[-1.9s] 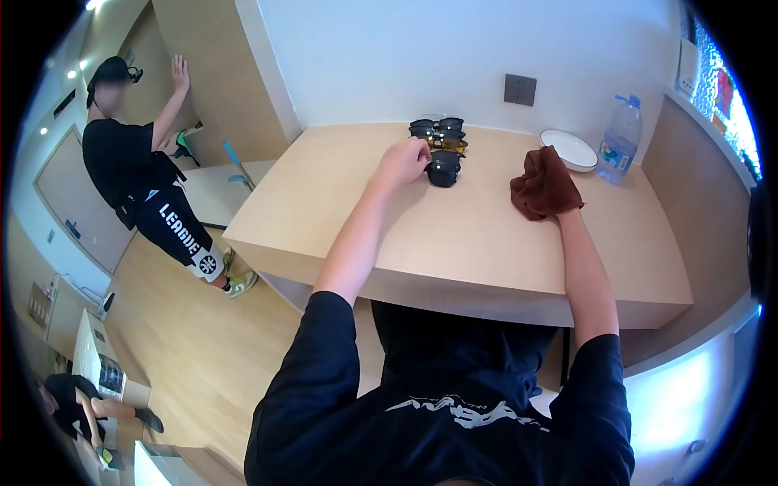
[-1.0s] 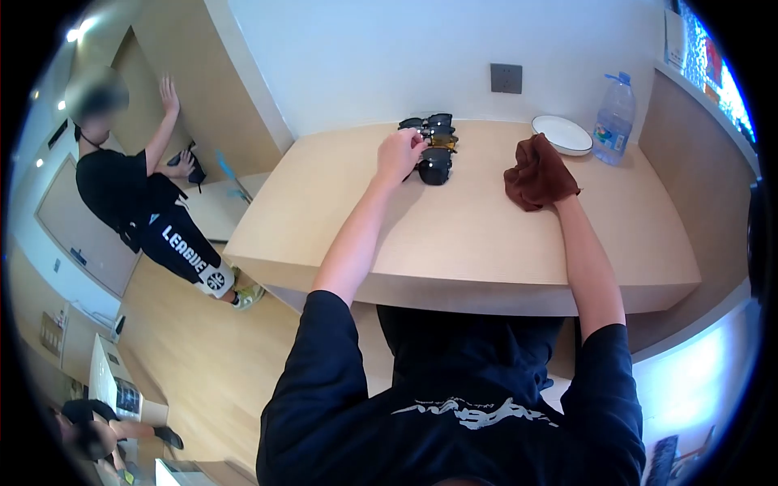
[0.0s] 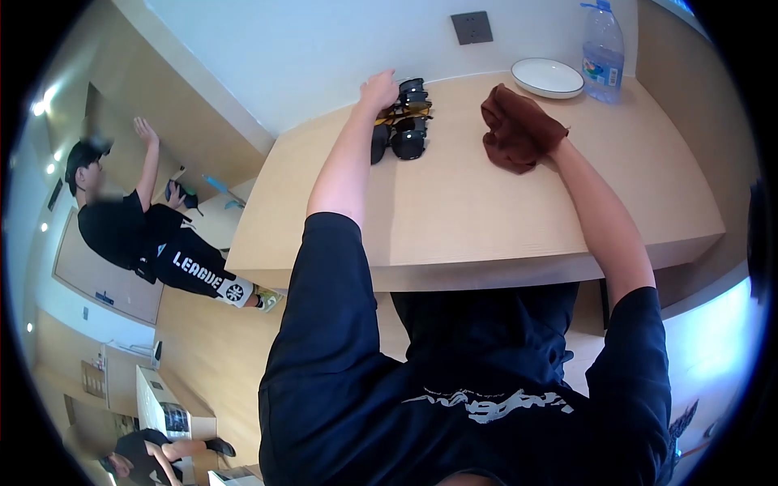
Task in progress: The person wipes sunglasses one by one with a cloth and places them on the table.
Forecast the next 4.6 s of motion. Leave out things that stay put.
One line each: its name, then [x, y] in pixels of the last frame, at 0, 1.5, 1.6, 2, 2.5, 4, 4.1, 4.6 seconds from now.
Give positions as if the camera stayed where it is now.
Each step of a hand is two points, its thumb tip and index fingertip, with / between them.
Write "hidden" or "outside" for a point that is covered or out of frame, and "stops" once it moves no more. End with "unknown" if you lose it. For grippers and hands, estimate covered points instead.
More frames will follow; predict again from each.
brown cloth: [519, 129] [487, 140] [476, 146] [471, 144] [507, 127] [518, 132] [517, 133] [510, 132]
black thick-framed sunglasses: [396, 143] [430, 117] [434, 116] [431, 113] [423, 119] [458, 94] [453, 92] [445, 120]
left hand: [393, 84]/[390, 73] [419, 134]/[420, 119] [429, 133]/[425, 119] [430, 127]/[420, 112] [434, 130]/[413, 109] [420, 127]/[433, 116] [411, 126]/[427, 117] [385, 111]/[447, 134]
right hand: [496, 101]/[509, 117] [453, 117]/[455, 124] [446, 120]/[441, 122] [442, 111]/[436, 113] [489, 124]/[474, 103] [511, 92]/[495, 88] [509, 93]/[495, 89] [478, 111]/[475, 93]

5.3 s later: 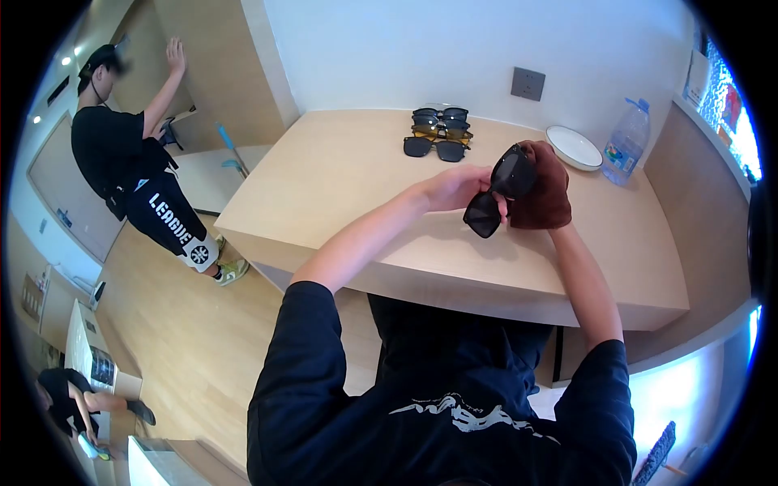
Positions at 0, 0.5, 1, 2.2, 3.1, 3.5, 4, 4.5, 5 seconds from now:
brown cloth: [542, 190] [554, 179] [556, 173] [531, 186] [545, 184] [542, 184] [545, 182] [551, 188] [550, 191]
black thick-framed sunglasses: [498, 192] [484, 172] [487, 160] [513, 144] [526, 162] [513, 154] [521, 160] [518, 181] [517, 197]
left hand: [491, 171]/[509, 196] [480, 154]/[484, 174] [484, 150]/[491, 164] [509, 157]/[521, 170] [514, 175]/[508, 182] [505, 159]/[513, 173] [515, 173]/[511, 182] [513, 183]/[507, 186] [508, 198]/[497, 197]
right hand: [511, 177]/[518, 151] [538, 163]/[546, 143] [542, 163]/[547, 150] [520, 159]/[512, 147] [520, 176]/[526, 176] [516, 172]/[517, 155] [533, 180]/[543, 176] [520, 188]/[529, 179] [530, 189]/[537, 187]

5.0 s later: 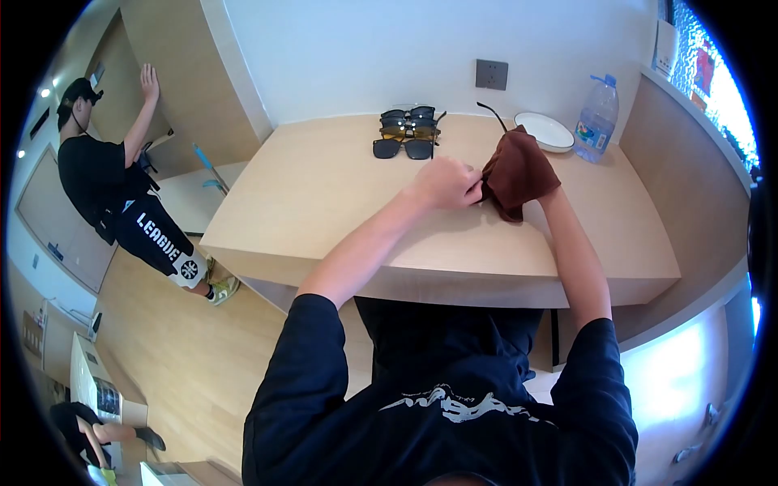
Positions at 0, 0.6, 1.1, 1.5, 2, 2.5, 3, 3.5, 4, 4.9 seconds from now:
brown cloth: [518, 173] [526, 170] [544, 172] [558, 159] [511, 187] [520, 189] [511, 193] [517, 197] [499, 212] [497, 211]
black thick-framed sunglasses: [485, 182] [506, 205] [513, 237] [488, 171] [485, 176] [487, 175] [485, 178] [483, 175] [471, 160] [476, 164]
left hand: [476, 185]/[466, 185] [492, 212]/[477, 209] [498, 237]/[484, 235] [482, 183]/[482, 192] [480, 177]/[487, 191] [481, 177]/[488, 192] [480, 178]/[485, 192] [474, 173]/[487, 192] [465, 161]/[485, 159] [474, 173]/[480, 175]
right hand: [498, 174]/[505, 170] [524, 172]/[524, 172] [538, 161]/[539, 160] [543, 146]/[547, 147] [488, 189]/[492, 182] [495, 181]/[499, 154] [492, 189]/[493, 171] [492, 195]/[498, 185] [472, 195]/[473, 186] [468, 191]/[465, 189]

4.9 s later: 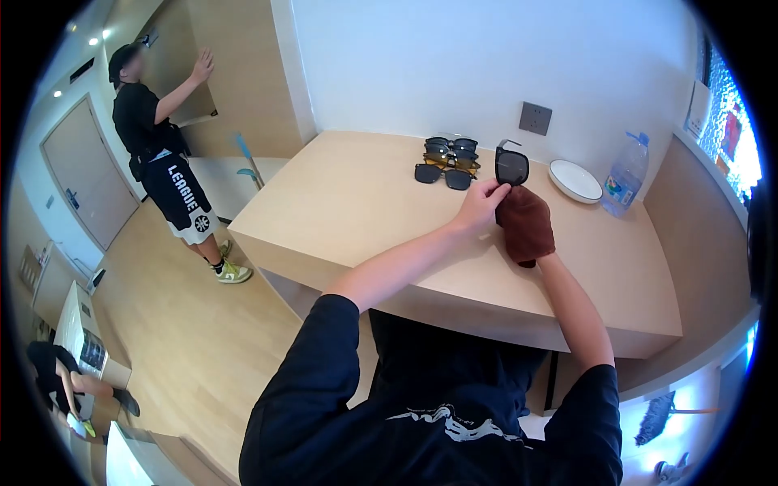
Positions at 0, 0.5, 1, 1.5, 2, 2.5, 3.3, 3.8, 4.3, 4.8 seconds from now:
brown cloth: [525, 225] [518, 217] [510, 210] [525, 188] [525, 188] [517, 200] [563, 189] [536, 202] [528, 199] [552, 164]
black thick-framed sunglasses: [509, 179] [499, 167] [492, 154] [498, 138] [494, 132] [488, 131] [489, 136] [476, 133] [505, 158] [518, 159]
left hand: [507, 186]/[512, 190] [496, 168]/[508, 179] [487, 153]/[502, 167] [501, 143]/[516, 149] [491, 129]/[510, 135] [479, 122]/[498, 133] [481, 128]/[489, 143] [466, 125]/[483, 137] [499, 150]/[509, 168] [510, 169]/[506, 171]
right hand: [499, 201]/[497, 199] [495, 196]/[488, 191] [499, 196]/[490, 175] [506, 187]/[501, 173] [508, 189]/[505, 161] [501, 196]/[496, 183] [552, 192]/[548, 181] [529, 208]/[522, 190] [509, 194]/[495, 175] [534, 161]/[535, 145]

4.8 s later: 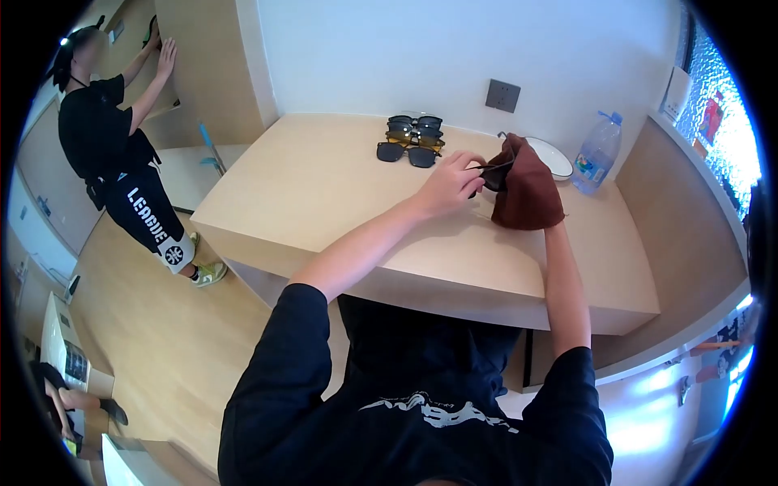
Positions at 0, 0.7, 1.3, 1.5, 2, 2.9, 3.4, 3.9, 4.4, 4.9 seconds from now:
brown cloth: [526, 185] [568, 193] [581, 225] [580, 227] [581, 230] [583, 222] [582, 209] [587, 210] [598, 214] [589, 202]
black thick-framed sunglasses: [491, 174] [485, 183] [484, 232] [488, 234] [480, 227] [496, 170] [492, 163] [489, 152] [495, 143] [497, 140]
left hand: [481, 183]/[477, 183] [484, 198]/[478, 196] [495, 239]/[489, 227] [497, 250]/[494, 236] [470, 247]/[485, 235] [487, 189]/[502, 175] [531, 204]/[523, 181] [530, 181]/[519, 161] [532, 164]/[523, 146] [481, 173]/[495, 160]
right hand: [508, 179]/[511, 163] [560, 186]/[566, 175] [606, 206]/[593, 201] [598, 202]/[600, 206] [604, 199]/[597, 205] [598, 197]/[584, 204] [598, 177]/[584, 186] [605, 176]/[588, 183] [601, 179]/[597, 185] [580, 185]/[581, 183]

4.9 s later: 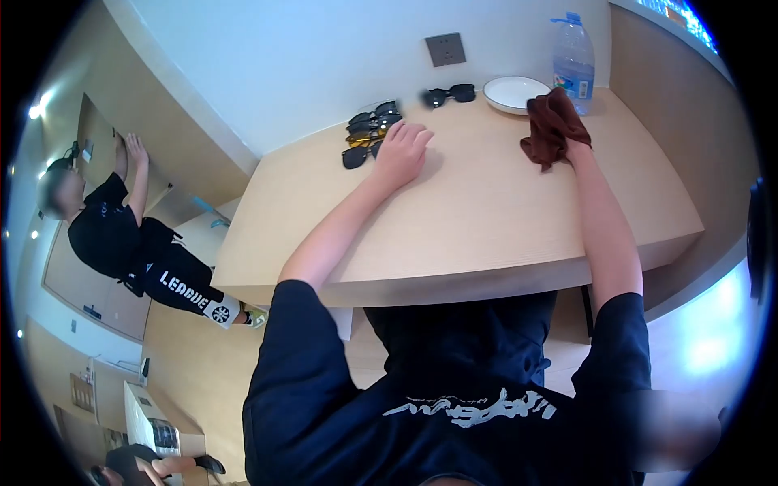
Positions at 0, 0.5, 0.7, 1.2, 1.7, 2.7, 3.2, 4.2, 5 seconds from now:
brown cloth: [553, 126] [468, 138] [464, 158] [455, 182] [465, 179] [470, 177] [468, 170] [486, 148] [456, 192]
dark sunglasses with thin metal arms: [366, 153] [384, 152] [383, 153] [424, 152] [419, 163] [430, 163] [421, 153] [413, 141] [438, 195]
left hand: [423, 149]/[430, 133] [382, 165]/[376, 141] [374, 163]/[378, 147] [415, 166]/[413, 155] [410, 177]/[418, 181] [419, 175]/[428, 189] [407, 160]/[420, 173] [400, 148]/[414, 162] [437, 187]/[448, 184]
right hand: [537, 112]/[539, 110] [461, 120]/[457, 106] [442, 158]/[443, 154] [428, 165]/[429, 165] [438, 178]/[433, 165] [448, 162]/[451, 154] [452, 172]/[457, 161] [468, 155]/[468, 141] [433, 190]/[429, 181]

